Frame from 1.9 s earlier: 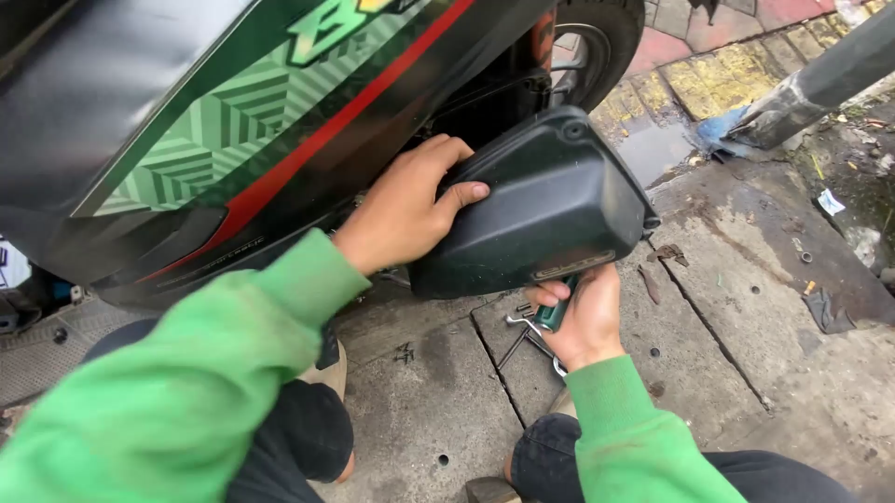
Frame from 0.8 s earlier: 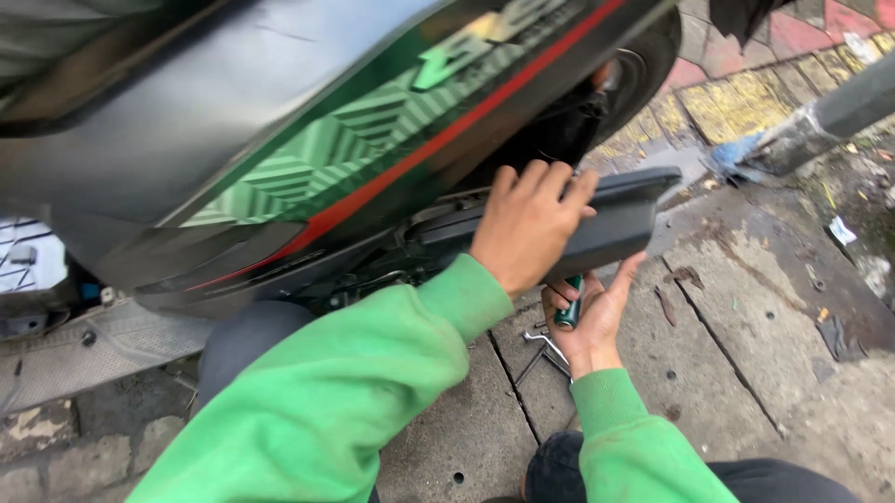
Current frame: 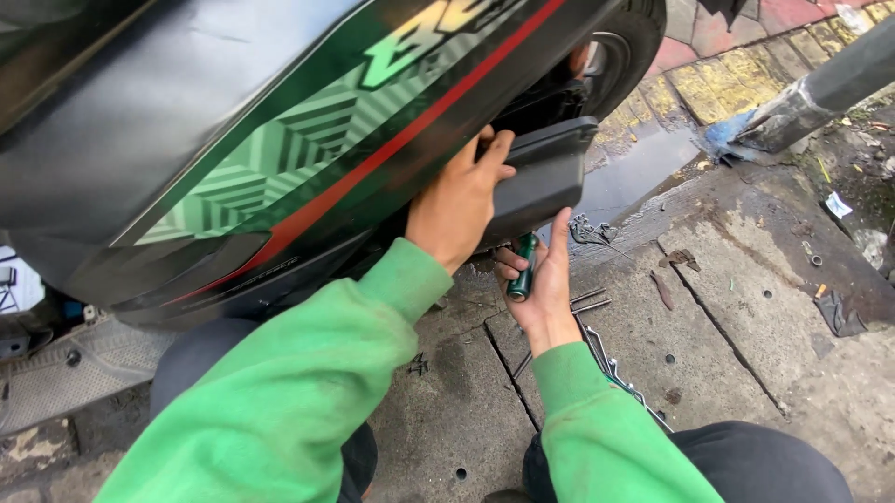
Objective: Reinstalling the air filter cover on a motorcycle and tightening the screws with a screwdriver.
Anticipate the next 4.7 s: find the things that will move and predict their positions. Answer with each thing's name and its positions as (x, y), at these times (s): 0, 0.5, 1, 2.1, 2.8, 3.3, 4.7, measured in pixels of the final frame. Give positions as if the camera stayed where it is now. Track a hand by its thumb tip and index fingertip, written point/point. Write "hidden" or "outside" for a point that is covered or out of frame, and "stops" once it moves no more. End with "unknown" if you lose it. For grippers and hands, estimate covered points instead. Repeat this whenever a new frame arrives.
black plastic air filter cover: (515, 189) (521, 171) (523, 169) (517, 170) (517, 163) (525, 150) (510, 162)
green-handled screwdriver: (526, 251) (533, 239) (539, 236) (569, 257) (438, 357) (432, 355) (638, 134)
left hand: (516, 170)/(511, 138) (516, 160)/(510, 128) (522, 151)/(511, 121) (502, 141)/(512, 122) (505, 248)/(519, 152) (475, 201)/(525, 142) (494, 196)/(529, 138)
right hand: (570, 208)/(517, 225) (575, 192)/(521, 208) (577, 189)/(518, 195) (571, 227)/(547, 233) (436, 374)/(438, 367) (431, 363)/(433, 359) (590, 114)/(603, 107)

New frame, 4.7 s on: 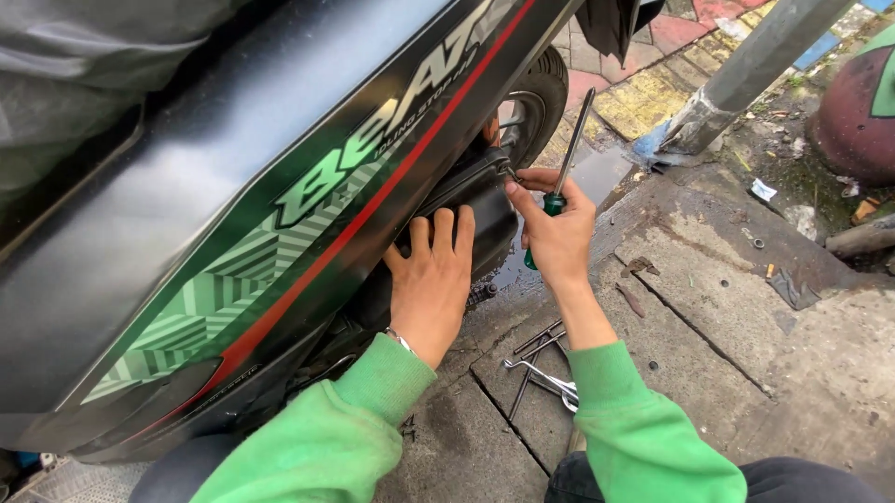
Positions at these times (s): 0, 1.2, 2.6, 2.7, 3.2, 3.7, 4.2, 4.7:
green-handled screwdriver: (557, 193) (548, 183) (600, 259) (594, 259) (593, 243) (591, 244) (591, 244) (584, 246)
left hand: (443, 267)/(462, 212) (448, 279)/(464, 209) (446, 271)/(493, 261) stops
right hand: (511, 182)/(521, 174) (501, 176)/(515, 165) (608, 280)/(596, 261) (604, 278)/(593, 259) (603, 261)/(594, 242) (602, 263)/(591, 245) (602, 263)/(588, 247) (578, 267)/(562, 256)

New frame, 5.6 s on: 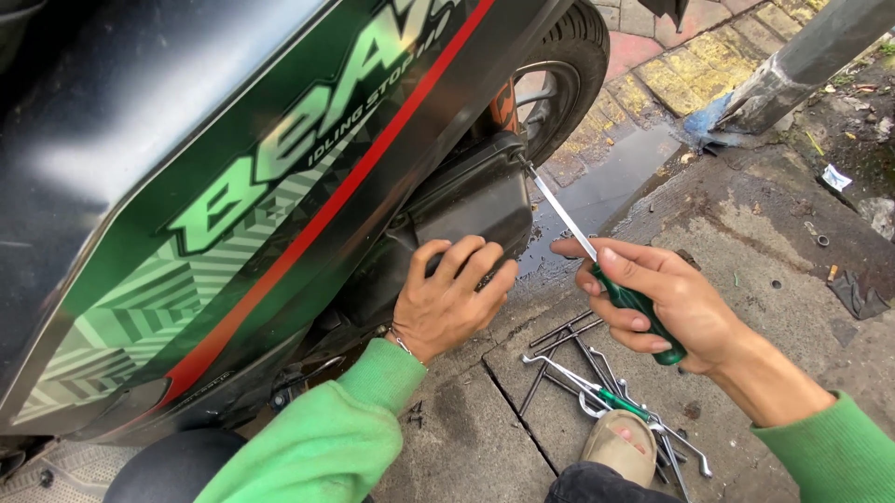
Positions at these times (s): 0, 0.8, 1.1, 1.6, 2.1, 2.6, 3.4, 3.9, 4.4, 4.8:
left hand: (500, 266)/(509, 266) (559, 263)/(580, 204) (545, 260)/(573, 196) (521, 314)/(520, 309) (516, 308)/(513, 301) (531, 311)/(516, 303) (450, 308)/(395, 200) (456, 301)/(398, 201) stops
right hand: (600, 260)/(556, 247) (573, 309)/(568, 250) (599, 313)/(614, 271) (603, 297)/(617, 288) (595, 301)/(596, 295) (596, 296)/(621, 295) (598, 296)/(620, 297) (612, 278)/(595, 308) (604, 292)/(606, 292) (617, 273)/(583, 295)

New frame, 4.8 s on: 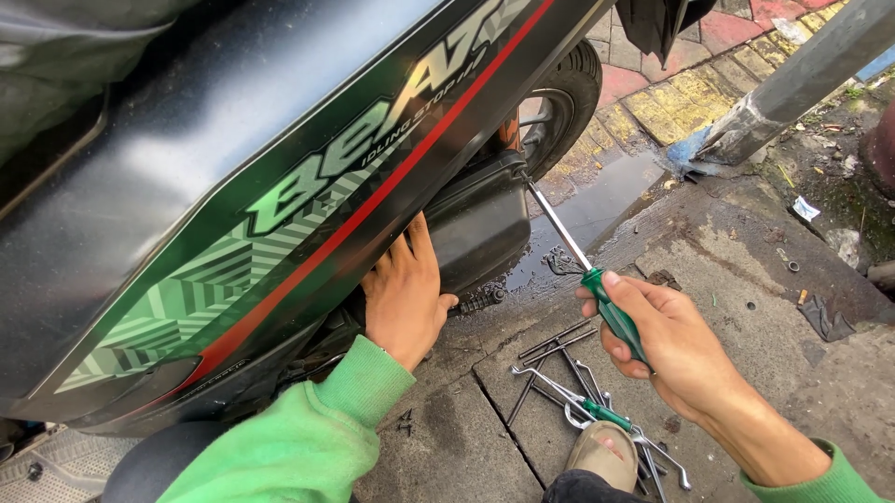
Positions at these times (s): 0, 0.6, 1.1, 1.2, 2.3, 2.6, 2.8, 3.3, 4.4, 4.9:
right hand: (608, 277)/(576, 297) (573, 304)/(586, 307) (572, 301)/(579, 302) (567, 307)/(585, 298) (581, 292)/(591, 302) (580, 296)/(581, 306) (593, 285)/(583, 297) (604, 286)/(589, 287) (589, 302)/(607, 283) (597, 283)/(584, 290)

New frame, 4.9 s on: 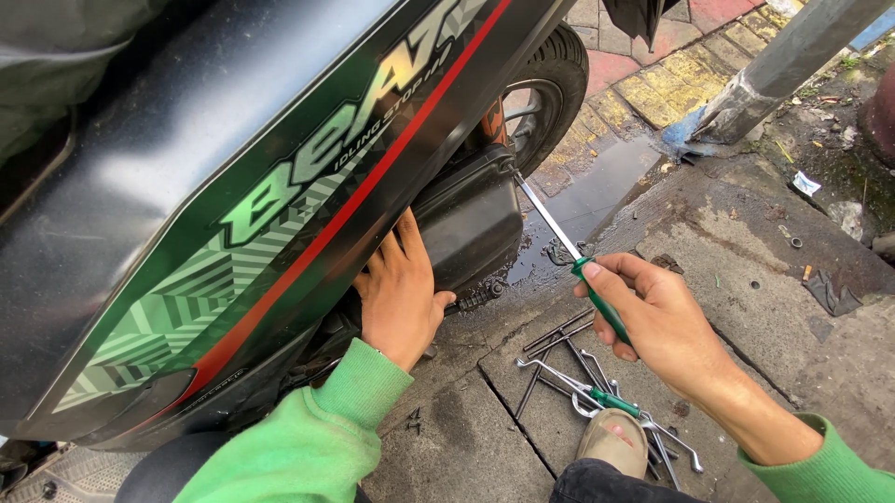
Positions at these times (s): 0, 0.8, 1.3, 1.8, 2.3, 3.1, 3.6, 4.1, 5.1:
right hand: (589, 271)/(578, 278) (593, 264)/(609, 257) (584, 282)/(602, 262) (591, 275)/(600, 264) (584, 288)/(604, 263) (584, 282)/(597, 266) (579, 301)/(586, 284) (592, 283)/(592, 277) (584, 285)/(590, 247)

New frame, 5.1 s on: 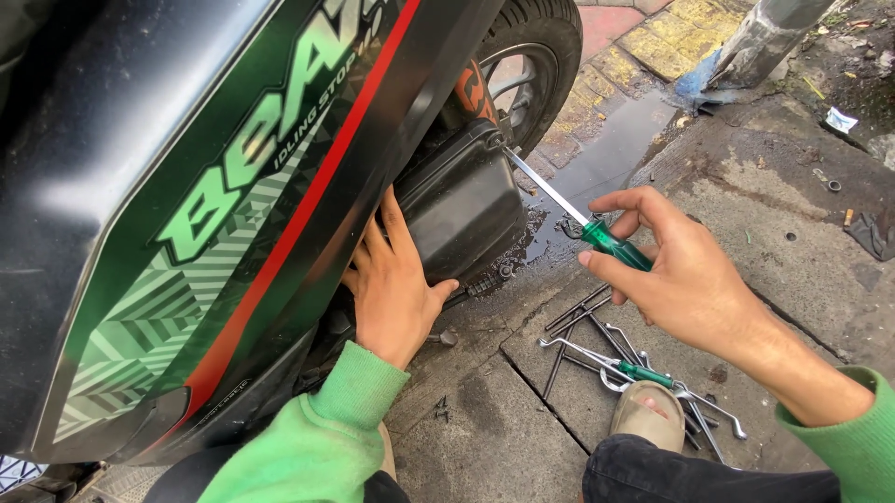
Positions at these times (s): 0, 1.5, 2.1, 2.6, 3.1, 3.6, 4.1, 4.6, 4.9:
right hand: (585, 257)/(589, 216) (589, 258)/(597, 219) (576, 265)/(593, 209) (600, 237)/(603, 196) (579, 257)/(598, 217) (580, 248)/(594, 212) (595, 243)/(598, 206) (591, 253)/(611, 204) (601, 231)/(605, 197)

